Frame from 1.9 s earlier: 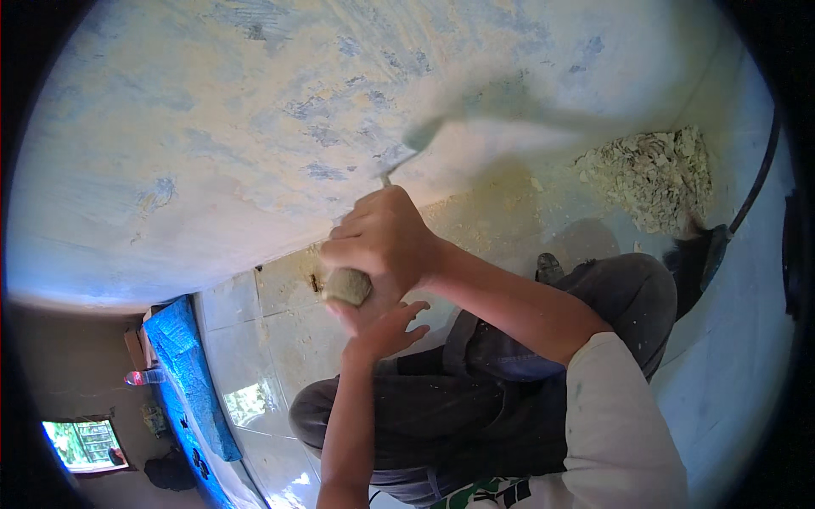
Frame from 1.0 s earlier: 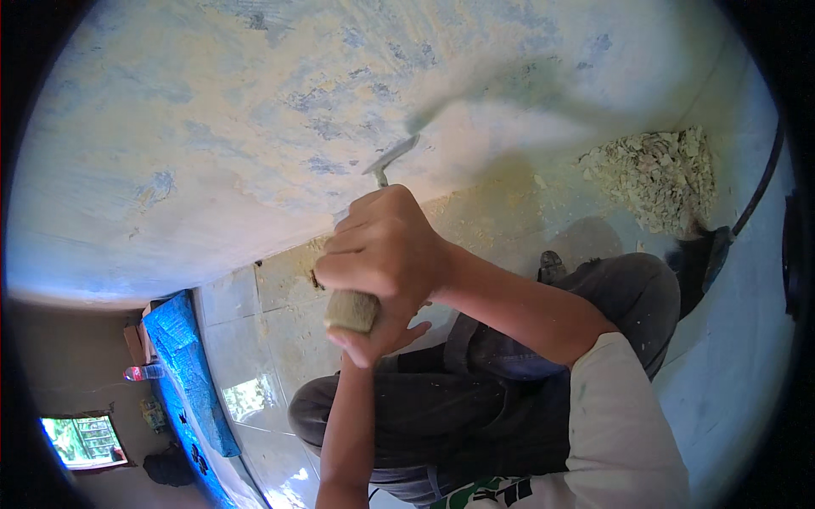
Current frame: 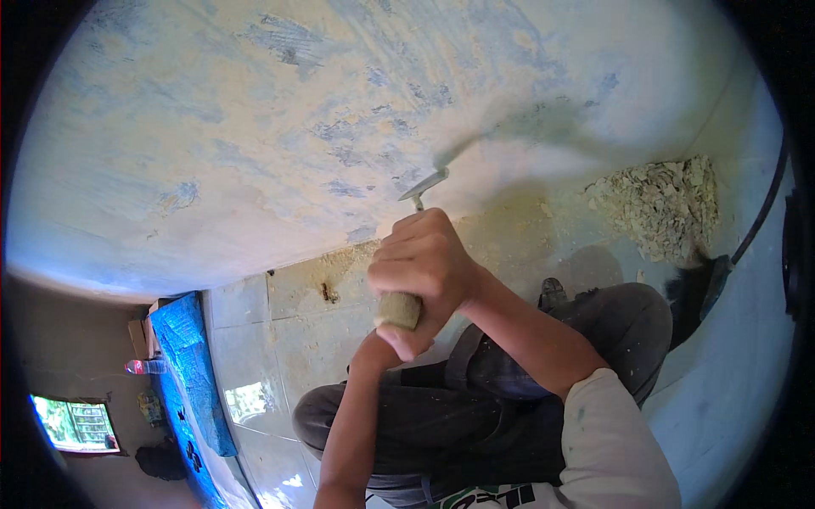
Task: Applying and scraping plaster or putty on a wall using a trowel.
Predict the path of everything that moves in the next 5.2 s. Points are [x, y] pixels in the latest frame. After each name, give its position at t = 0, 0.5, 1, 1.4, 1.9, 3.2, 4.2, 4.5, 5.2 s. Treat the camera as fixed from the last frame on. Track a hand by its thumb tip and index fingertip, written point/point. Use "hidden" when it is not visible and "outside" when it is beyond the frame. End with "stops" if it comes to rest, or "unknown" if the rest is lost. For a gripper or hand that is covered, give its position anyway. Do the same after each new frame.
small trowel with wooden handle: [419, 206] [414, 214] [406, 220] [413, 219] [406, 224] [366, 307] [391, 256] [463, 278] [492, 275]
left hand: [433, 343]/[429, 318] [415, 345]/[415, 316] [410, 344]/[410, 319] [410, 342]/[409, 325] [406, 339]/[404, 324] [428, 336]/[428, 315] [429, 306]/[415, 270] [423, 292]/[415, 285] [420, 281]/[413, 267]
right hand: [379, 324]/[404, 290] [377, 334]/[403, 300] [377, 343]/[400, 305] [378, 351]/[400, 308] [380, 343]/[400, 305] [375, 427]/[380, 389] [403, 316]/[434, 293] [491, 274]/[478, 273] [534, 314]/[514, 279]

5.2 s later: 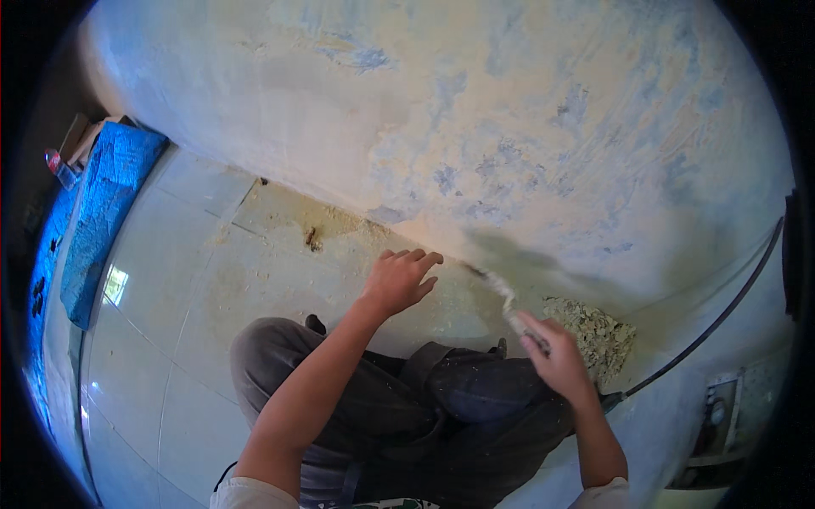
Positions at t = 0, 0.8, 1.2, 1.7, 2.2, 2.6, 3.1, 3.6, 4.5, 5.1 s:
small trowel with wooden handle: [509, 305] [531, 267] [523, 262] [515, 270] [518, 271] [521, 282] [512, 277] [507, 268] [497, 271] [505, 267]
left hand: [433, 282]/[435, 268] [436, 317]/[439, 309] [433, 322]/[436, 312] [426, 326]/[430, 315] [425, 328]/[431, 315] [421, 328]/[428, 314] stops
right hand: [525, 344]/[522, 315] [536, 290]/[537, 267] [537, 293]/[538, 270] [517, 301]/[517, 276] [531, 302]/[532, 274] [523, 307]/[526, 279] [520, 305]/[524, 279] [517, 300]/[521, 272] [509, 298]/[511, 274] [516, 297]/[519, 270]

